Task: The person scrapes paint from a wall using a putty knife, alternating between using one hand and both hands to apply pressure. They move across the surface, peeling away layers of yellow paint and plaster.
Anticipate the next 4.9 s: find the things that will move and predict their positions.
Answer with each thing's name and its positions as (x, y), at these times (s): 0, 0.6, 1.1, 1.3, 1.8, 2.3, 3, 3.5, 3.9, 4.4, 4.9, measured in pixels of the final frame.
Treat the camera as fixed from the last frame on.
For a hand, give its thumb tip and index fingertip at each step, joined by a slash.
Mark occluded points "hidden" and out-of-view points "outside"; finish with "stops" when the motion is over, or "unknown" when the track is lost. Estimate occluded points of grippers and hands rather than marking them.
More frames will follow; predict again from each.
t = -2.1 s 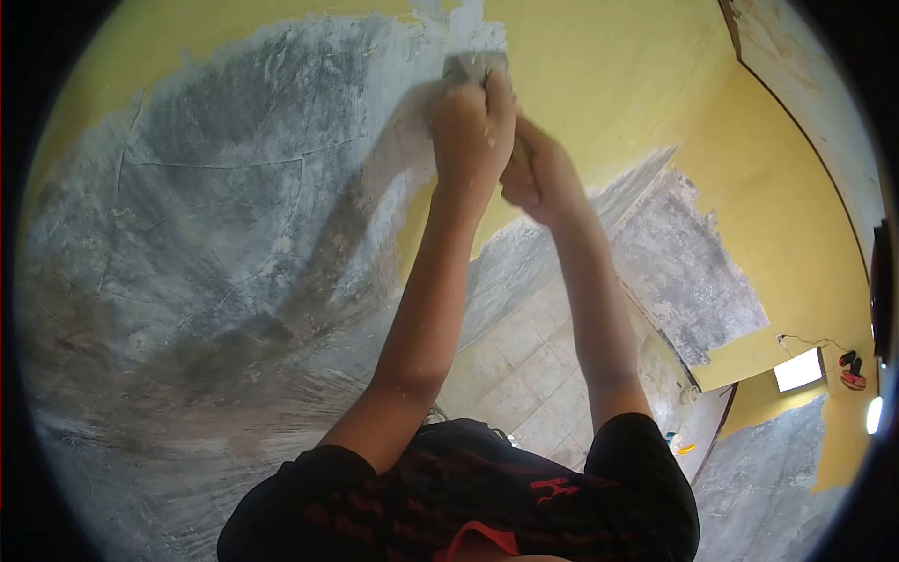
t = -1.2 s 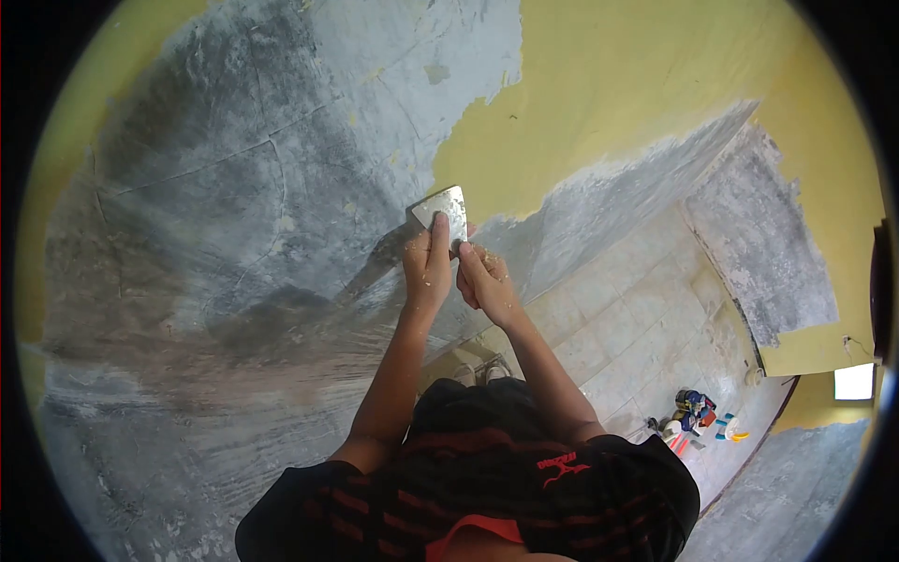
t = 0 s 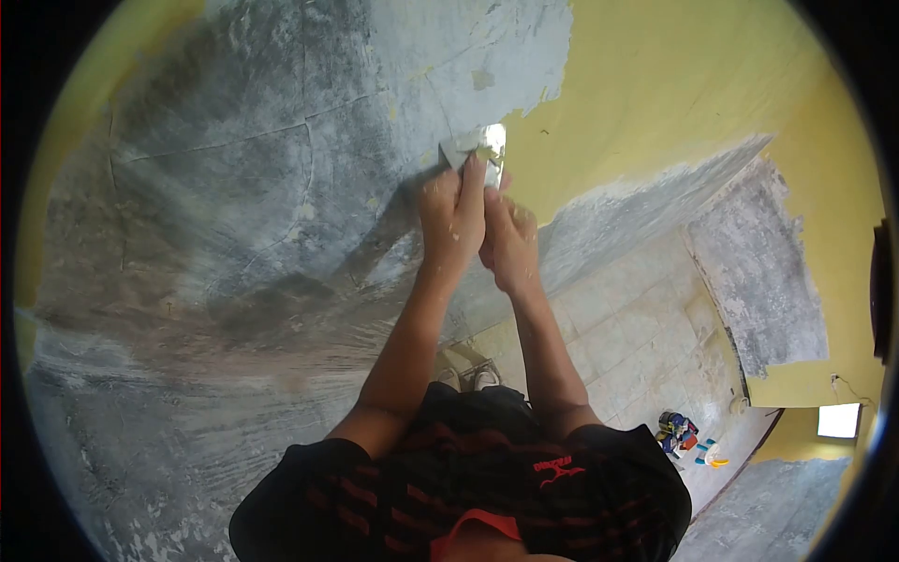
metal putty knife: (485, 167) (492, 208) (506, 153) (497, 197) (496, 195) (495, 194) (491, 183) (488, 193) (498, 187) (502, 184) (504, 177)
left hand: (479, 161)/(489, 188) (481, 190)/(501, 203) (497, 135)/(516, 161) (488, 179)/(506, 194) (489, 172)/(504, 198) (493, 172)/(500, 194) (494, 170)/(497, 202) (485, 188)/(478, 220) (492, 182)/(488, 217) (499, 177)/(495, 222) (505, 176)/(503, 206)
right hand: (493, 187)/(483, 225) (499, 220)/(495, 253) (513, 169)/(504, 209) (503, 206)/(498, 242) (503, 207)/(495, 241) (499, 211)/(484, 239) (502, 201)/(481, 232) (493, 204)/(489, 241) (504, 201)/(498, 236) (513, 195)/(506, 235) (514, 194)/(509, 235)

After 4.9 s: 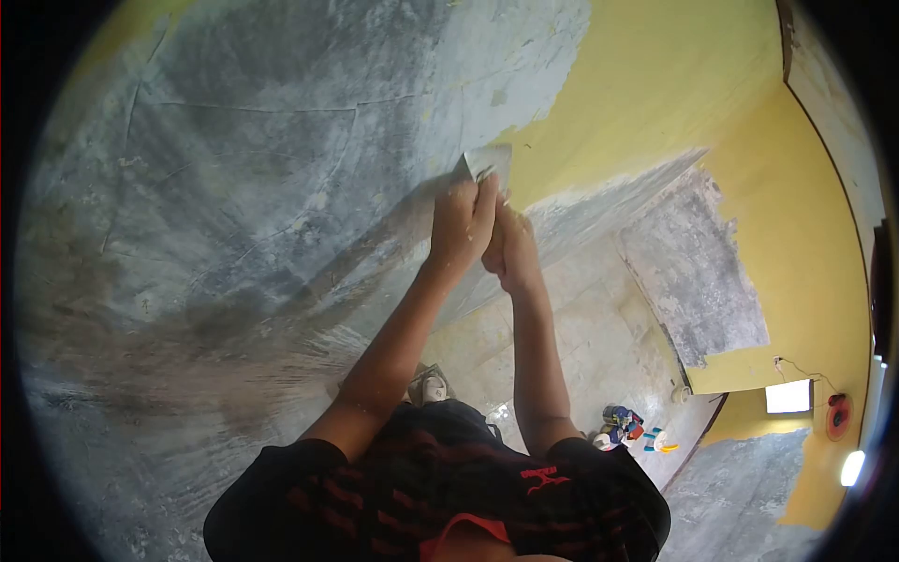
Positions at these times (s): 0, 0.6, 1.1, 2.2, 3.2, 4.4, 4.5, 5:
metal putty knife: (493, 183) (489, 191) (499, 174) (491, 183) (496, 180) (524, 134) (518, 155) (525, 136)
left hand: (496, 181)/(488, 209) (490, 184)/(477, 212) (505, 168)/(481, 191) (486, 172)/(493, 200) (501, 169)/(501, 203) (525, 132)/(512, 166) (525, 143)/(510, 175) (536, 130)/(521, 164)
right hand: (501, 198)/(496, 233) (496, 203)/(483, 230) (509, 191)/(491, 217) (500, 195)/(507, 238) (503, 191)/(506, 230) (533, 146)/(531, 190) (527, 165)/(527, 206) (536, 147)/(537, 193)

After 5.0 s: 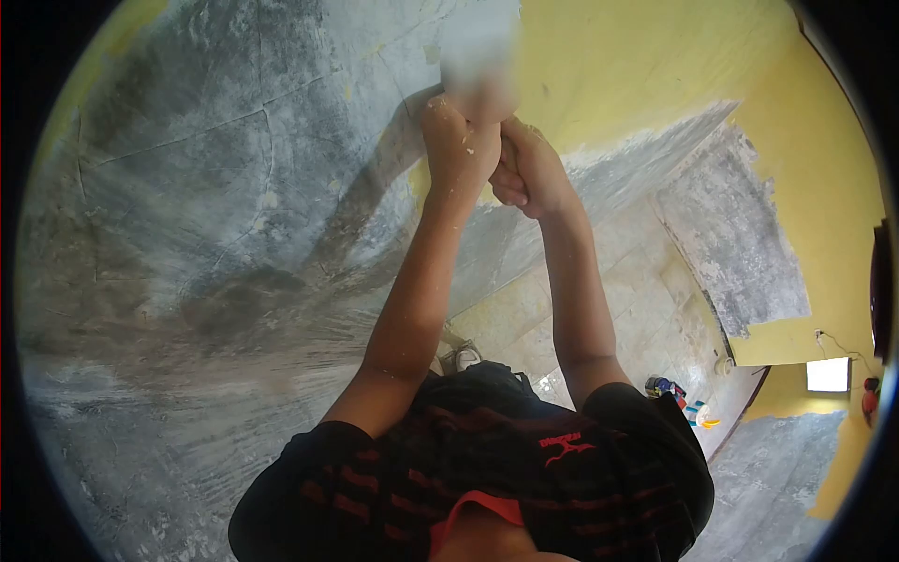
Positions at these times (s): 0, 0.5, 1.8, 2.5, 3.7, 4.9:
metal putty knife: (485, 90) (480, 137) (491, 129) (500, 122) (499, 113) (501, 87)
left hand: (494, 81)/(489, 122) (486, 122)/(498, 160) (497, 112)/(504, 150) (504, 99)/(517, 133) (496, 102)/(500, 137) (506, 78)/(491, 124)
right hand: (501, 100)/(509, 154) (500, 145)/(511, 192) (507, 137)/(518, 183) (516, 124)/(529, 177) (509, 119)/(521, 170) (515, 96)/(530, 150)

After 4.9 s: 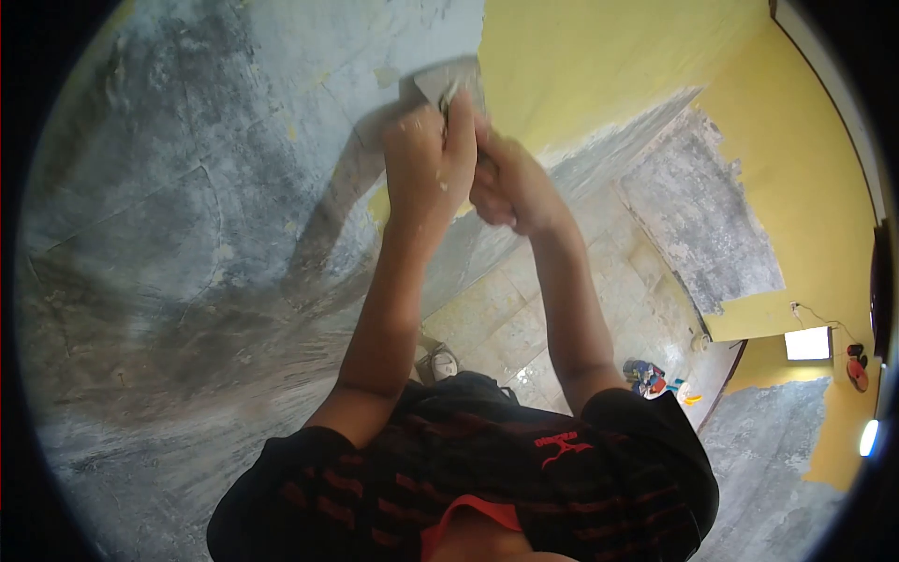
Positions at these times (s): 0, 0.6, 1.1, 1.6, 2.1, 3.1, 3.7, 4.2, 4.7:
metal putty knife: (462, 105) (453, 135) (451, 153) (444, 175) (446, 139) (442, 152) (434, 162) (433, 159) (437, 278)
left hand: (468, 96)/(452, 146) (455, 124)/(462, 167) (456, 139)/(462, 175) (438, 161)/(436, 205) (444, 125)/(447, 165) (440, 131)/(436, 179) (432, 150)/(429, 196) (428, 141)/(442, 174) (389, 313)/(396, 314)
right hand: (478, 114)/(496, 173) (463, 143)/(483, 199) (467, 158)/(484, 213) (462, 193)/(447, 228) (462, 162)/(463, 196) (460, 169)/(451, 206) (457, 182)/(447, 219) (451, 177)/(437, 213) (450, 285)/(458, 289)

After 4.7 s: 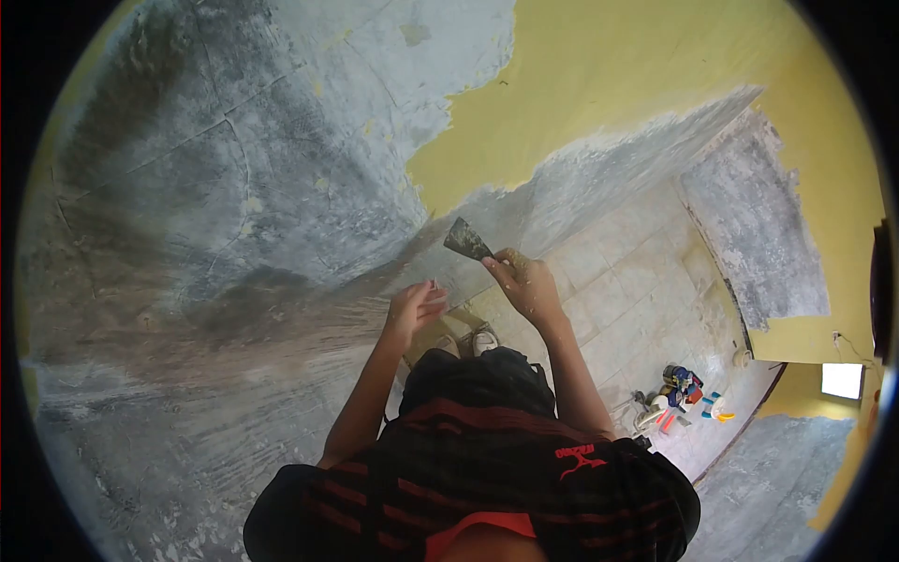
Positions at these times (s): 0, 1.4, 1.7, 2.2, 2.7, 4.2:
metal putty knife: (478, 250) (470, 161) (471, 155) (465, 161) (460, 163) (466, 129)
left hand: (427, 282)/(435, 285) (461, 186)/(477, 163) (454, 177)/(475, 159) (453, 186)/(474, 167) (446, 185)/(467, 167) (450, 143)/(466, 133)
right hand: (489, 258)/(499, 264) (479, 178)/(460, 197) (478, 167)/(459, 188) (477, 178)/(463, 206) (474, 179)/(461, 210) (473, 143)/(459, 178)

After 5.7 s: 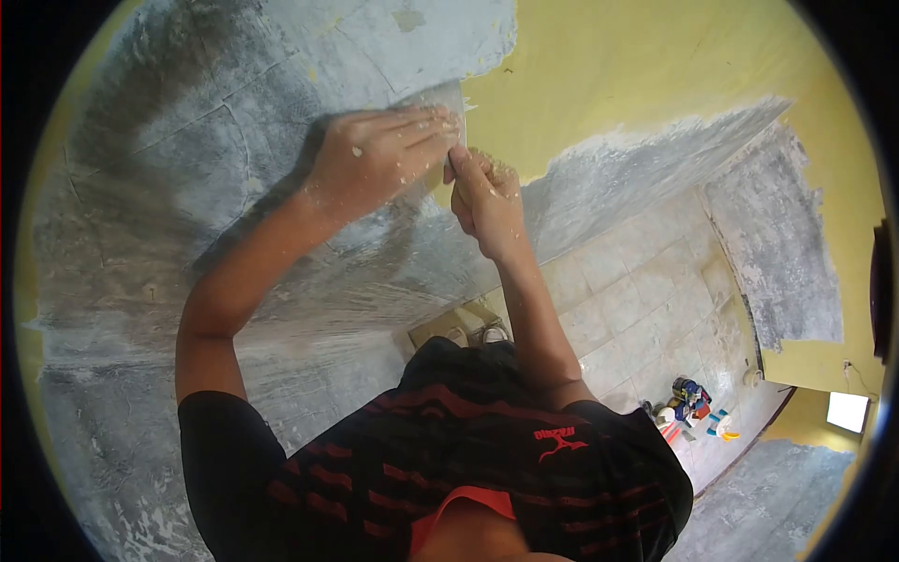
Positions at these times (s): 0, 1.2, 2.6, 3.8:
metal putty knife: (449, 128) (464, 142) (471, 139) (483, 131)
left hand: (433, 141)/(444, 136) (450, 151)/(459, 147) (455, 145)/(465, 142) (471, 136)/(478, 133)
right hand: (457, 145)/(449, 183) (478, 154)/(474, 191) (483, 151)/(471, 190) (496, 141)/(488, 181)

